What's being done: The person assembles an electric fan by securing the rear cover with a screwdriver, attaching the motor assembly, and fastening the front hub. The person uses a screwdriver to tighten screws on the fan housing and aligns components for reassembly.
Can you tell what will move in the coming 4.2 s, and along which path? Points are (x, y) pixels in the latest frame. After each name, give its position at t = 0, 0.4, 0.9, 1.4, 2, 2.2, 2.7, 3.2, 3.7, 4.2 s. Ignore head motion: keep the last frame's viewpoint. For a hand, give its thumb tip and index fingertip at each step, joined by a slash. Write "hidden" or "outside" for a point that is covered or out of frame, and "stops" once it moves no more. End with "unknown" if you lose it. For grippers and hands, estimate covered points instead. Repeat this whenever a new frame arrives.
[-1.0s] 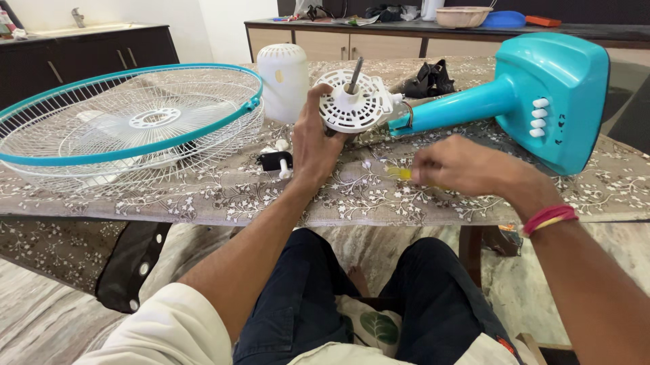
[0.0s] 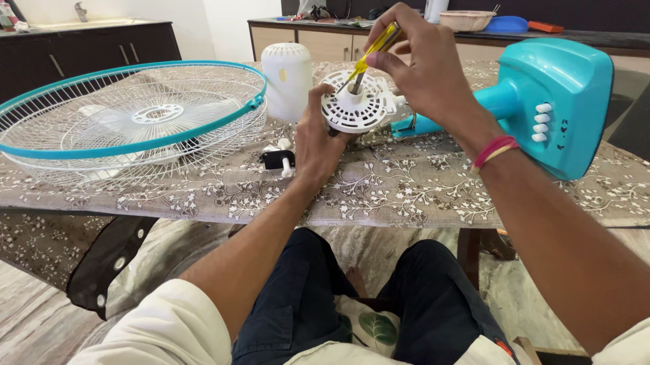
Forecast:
yellow-handled screwdriver: (367, 59) (359, 60) (360, 60) (355, 63) (351, 63) (348, 64) stops
right hand: (364, 57)/(374, 36) (359, 61)/(364, 34) (362, 62)/(361, 35) (335, 64)/(355, 30) (340, 36)/(335, 22) (343, 50)/(329, 15) (333, 48)/(330, 14) (343, 46)/(333, 18) (344, 57)/(334, 12) (328, 52)/(333, 16)

